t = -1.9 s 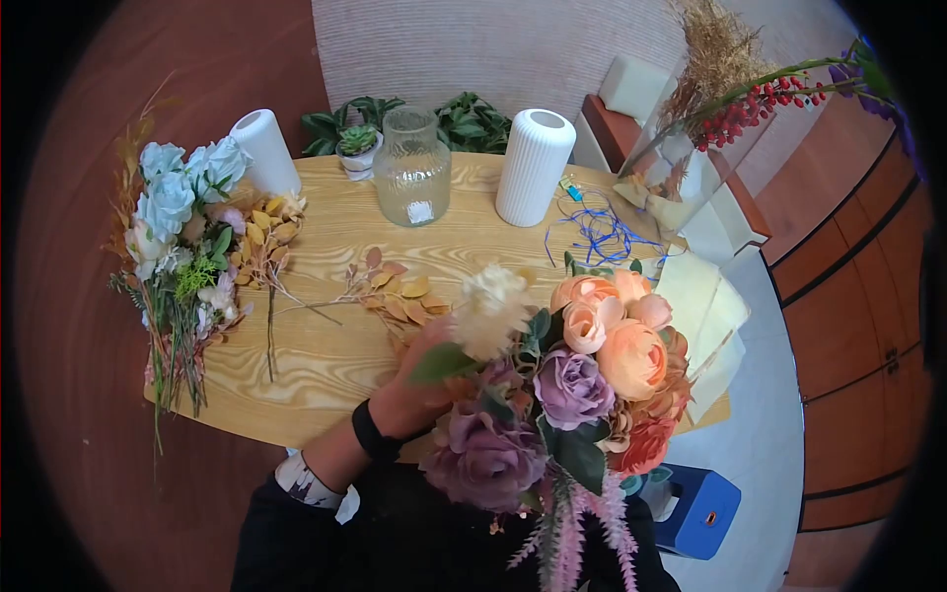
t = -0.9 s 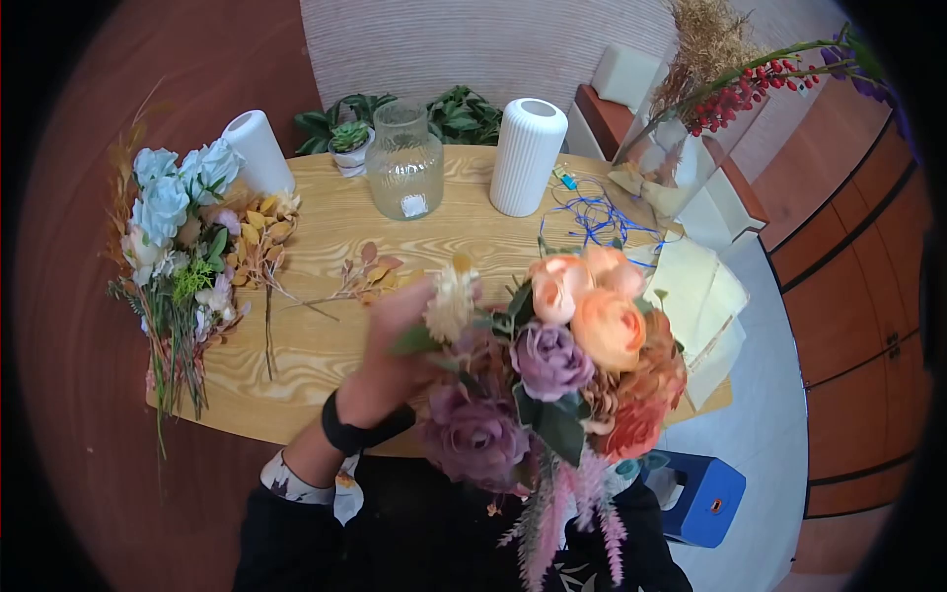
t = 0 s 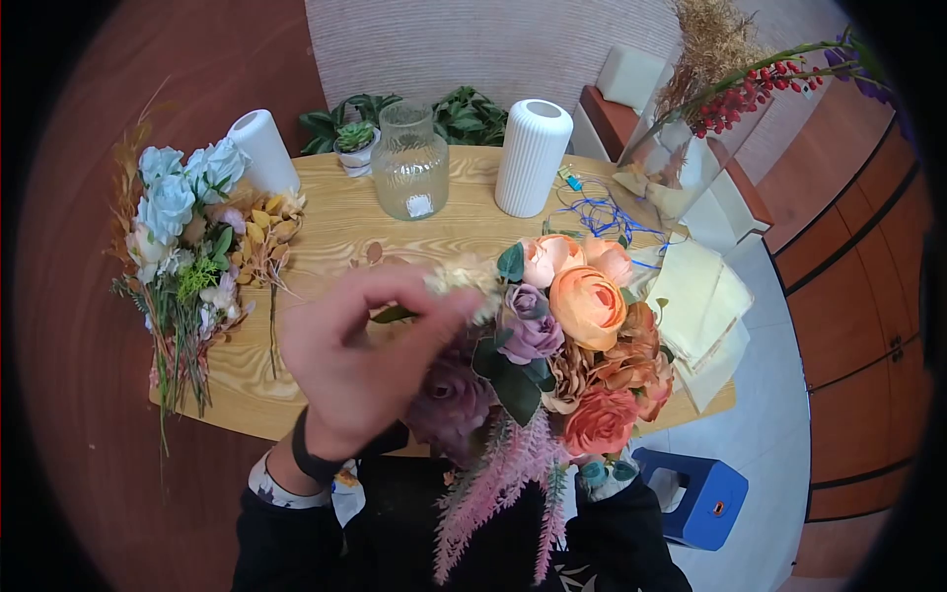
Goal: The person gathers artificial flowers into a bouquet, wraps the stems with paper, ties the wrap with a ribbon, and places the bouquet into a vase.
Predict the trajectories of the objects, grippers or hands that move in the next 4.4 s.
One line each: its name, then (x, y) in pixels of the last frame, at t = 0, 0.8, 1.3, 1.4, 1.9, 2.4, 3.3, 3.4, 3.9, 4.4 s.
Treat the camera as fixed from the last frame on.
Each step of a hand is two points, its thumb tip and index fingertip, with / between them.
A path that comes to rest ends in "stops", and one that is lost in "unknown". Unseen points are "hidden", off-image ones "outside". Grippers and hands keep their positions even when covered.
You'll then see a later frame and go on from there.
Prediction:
bouquet of artificial flowers: (540, 363) (562, 346) (542, 318) (531, 318) (555, 266) (566, 266) (631, 202) (622, 201) (666, 251) (643, 268)
sprig of orange leaves: (370, 259) (370, 259) (370, 259) (370, 259) (370, 259) (370, 259) (370, 259) (370, 259) (376, 301) (246, 185)
cream flower stem: (465, 281) (499, 275) (461, 209) (437, 210) hidden hidden (496, 100) (508, 95) hidden hidden
left hand: (462, 313)/(436, 299) (381, 266)/(392, 242) (427, 310)/(433, 289) (421, 313)/(426, 292) (433, 336)/(440, 308) (429, 326)/(436, 307) (511, 400)/(505, 425) (505, 399)/(496, 429) (349, 305)/(357, 281) (262, 272)/(263, 257)
right hand: (515, 267)/(505, 300) (537, 236)/(525, 271) (628, 227)/(611, 258) (629, 228)/(611, 259) (602, 216)/(586, 250) (603, 219)/(588, 254) (561, 278)/(559, 345) (537, 300)/(557, 347) (560, 308)/(584, 339) (565, 320)/(582, 349)

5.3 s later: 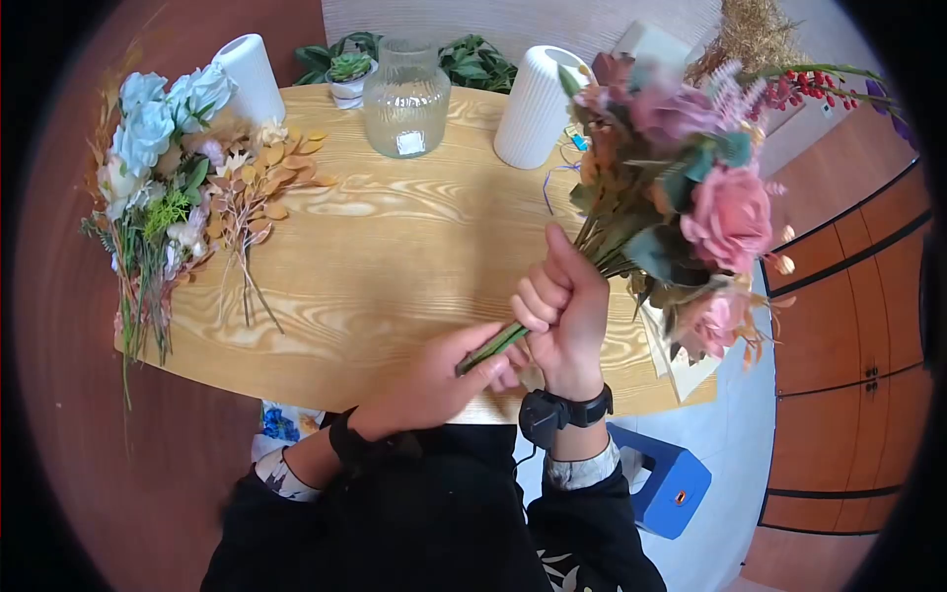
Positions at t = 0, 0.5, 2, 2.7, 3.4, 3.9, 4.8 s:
bouquet of artificial flowers: (666, 200) (651, 211) (490, 279) (487, 313) (531, 249) (580, 232) (574, 235)
cream flower stem: hidden hidden (457, 126) (485, 185) (527, 113) hidden hidden
left hand: (507, 370)/(513, 334) (454, 329)/(452, 312) (405, 336)/(406, 304) (398, 351)/(403, 317) (419, 353)/(435, 302) (417, 378)/(423, 352) (421, 375)/(425, 349)
right hand: (560, 228)/(576, 287) (502, 248)/(527, 300) (492, 332)/(486, 335) (518, 388)/(509, 387) (538, 370)/(525, 366) (511, 225)/(494, 219) (509, 224)/(485, 213)

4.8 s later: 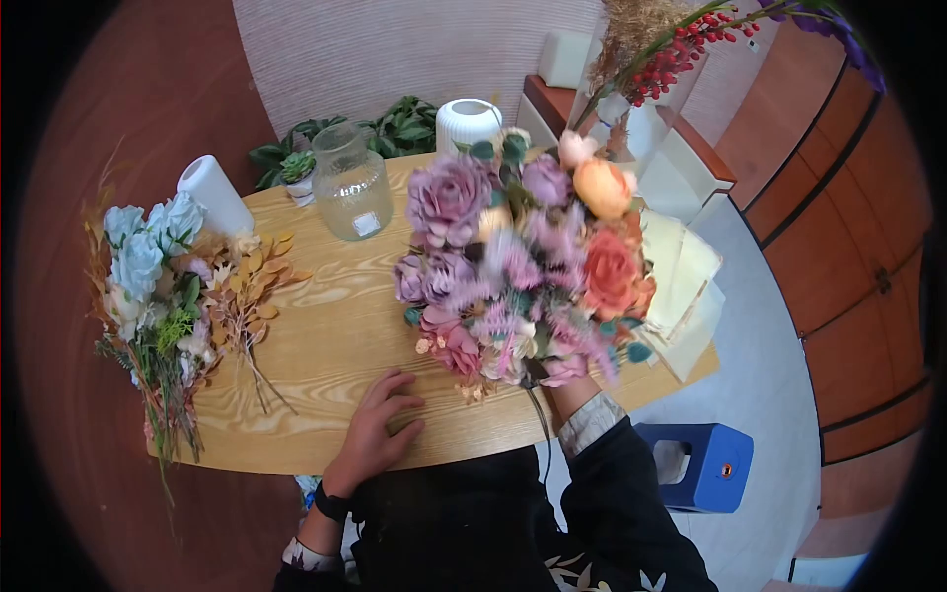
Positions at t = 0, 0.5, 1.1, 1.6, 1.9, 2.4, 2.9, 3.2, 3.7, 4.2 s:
bouquet of artificial flowers: (525, 263) (389, 262) (374, 300) (365, 324) (365, 312) (337, 247) (428, 312) (422, 337) (436, 365) (390, 273)
left hand: (420, 423)/(417, 400) (415, 374)/(406, 325) (386, 382)/(413, 364) (340, 385)/(389, 382) (325, 367)/(372, 379) (390, 289)/(374, 319) (434, 324)/(417, 355) (438, 285)/(425, 319) (423, 273)/(420, 303) (425, 275)/(431, 303)
right hand: (465, 272)/(442, 269) (402, 378)/(404, 369) (396, 433)/(379, 401) (431, 411)/(430, 387) (426, 395)/(426, 370) (414, 422)/(395, 402) (453, 401)/(441, 382) (463, 380)/(447, 362) (463, 466)/(440, 434) (425, 402)/(397, 352)

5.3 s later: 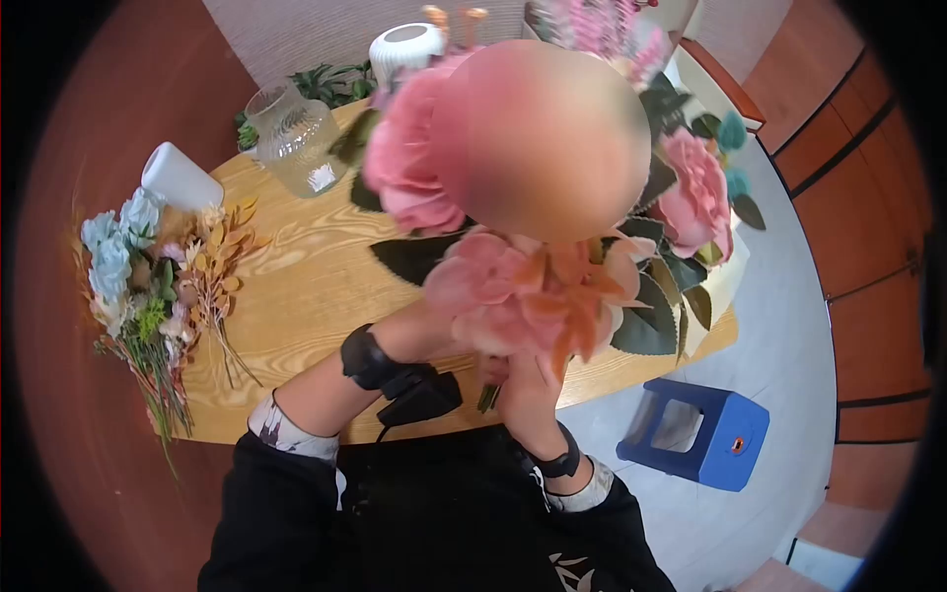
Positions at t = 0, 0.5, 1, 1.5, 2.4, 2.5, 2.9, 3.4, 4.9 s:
bouquet of artificial flowers: (540, 192) (536, 219) (682, 223) (664, 214) (521, 210) (514, 203) (438, 200) (340, 217) (317, 217)
blue ribbon: hidden hidden (470, 145) (472, 147) (368, 325) (378, 325) (346, 341) hidden hidden
left hand: (486, 281)/(503, 266) (524, 322)/(542, 292) (515, 227)/(527, 212) (474, 165)/(474, 161) (355, 331)/(366, 310) (393, 315)/(402, 293) (404, 338)/(416, 336) (383, 372)/(379, 368) (366, 329)/(345, 364)
right hand: (506, 337)/(489, 318) (508, 330)/(516, 305) (619, 320)/(599, 325) (619, 310)/(585, 325) (499, 335)/(467, 352) (491, 341)/(461, 359) (447, 353)/(424, 390) (366, 389)/(347, 410) (354, 391)/(329, 407)

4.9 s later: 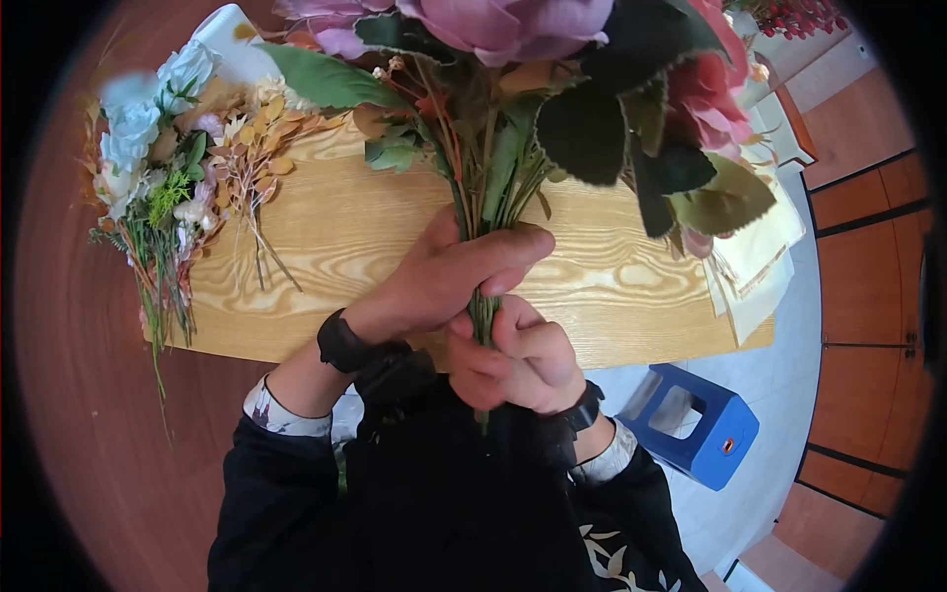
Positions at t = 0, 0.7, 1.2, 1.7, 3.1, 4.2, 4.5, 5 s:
bouquet of artificial flowers: (518, 89) (504, 138) (478, 159) (461, 191) (468, 212) (472, 201) (509, 175) (494, 180)
blue ribbon: hidden hidden (445, 318) hidden hidden hidden (550, 347) (494, 372)
left hand: (539, 236)/(497, 274) (506, 294)/(517, 262) (470, 284)/(483, 261) (431, 294)/(447, 261) (394, 361)/(417, 324) (507, 365)/(525, 320) (505, 375)/(512, 362) (451, 409)/(450, 394)
right hand: (504, 309)/(455, 327) (507, 310)/(473, 336) (487, 297)/(463, 316) (508, 311)/(475, 339) (500, 299)/(496, 276) (462, 321)/(465, 301) (500, 304)/(497, 284) (512, 283)/(503, 272)

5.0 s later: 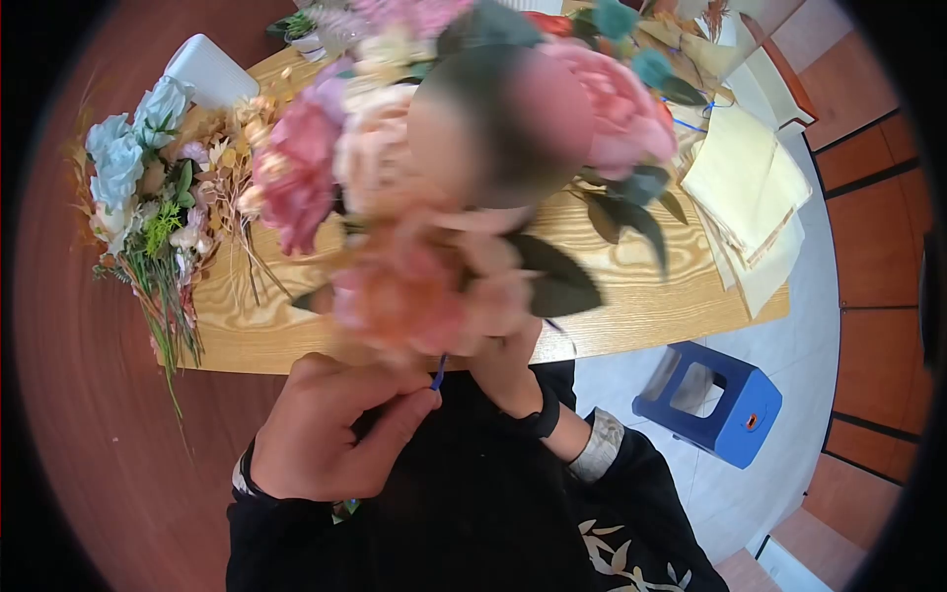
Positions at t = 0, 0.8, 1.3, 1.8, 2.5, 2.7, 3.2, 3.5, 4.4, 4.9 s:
bouquet of artificial flowers: (459, 170) (417, 165) (429, 172) (438, 174) (437, 164) (444, 163) (505, 167) (511, 157) (481, 194) (461, 171)
blue ribbon: (440, 376) (402, 342) (409, 344) (414, 346) (534, 323) (484, 354) (513, 349) (507, 326) (595, 310) (628, 303)
left hand: (425, 412)/(423, 396) (472, 275)/(487, 229) (392, 314)/(399, 273) (413, 295)/(413, 258) (429, 266)/(422, 235) (385, 252)/(372, 216) (431, 326)/(443, 284) (429, 329)/(441, 296) (573, 371)/(602, 315) (335, 296)/(344, 268)
right hand: (489, 275)/(479, 264) (462, 300)/(440, 302) (451, 325)/(445, 305) (463, 306)/(447, 308) (451, 308)/(436, 294) (453, 300)/(441, 276) (458, 325)/(454, 295) (475, 290)/(464, 285) (480, 316)/(465, 324) (460, 313)/(447, 327)

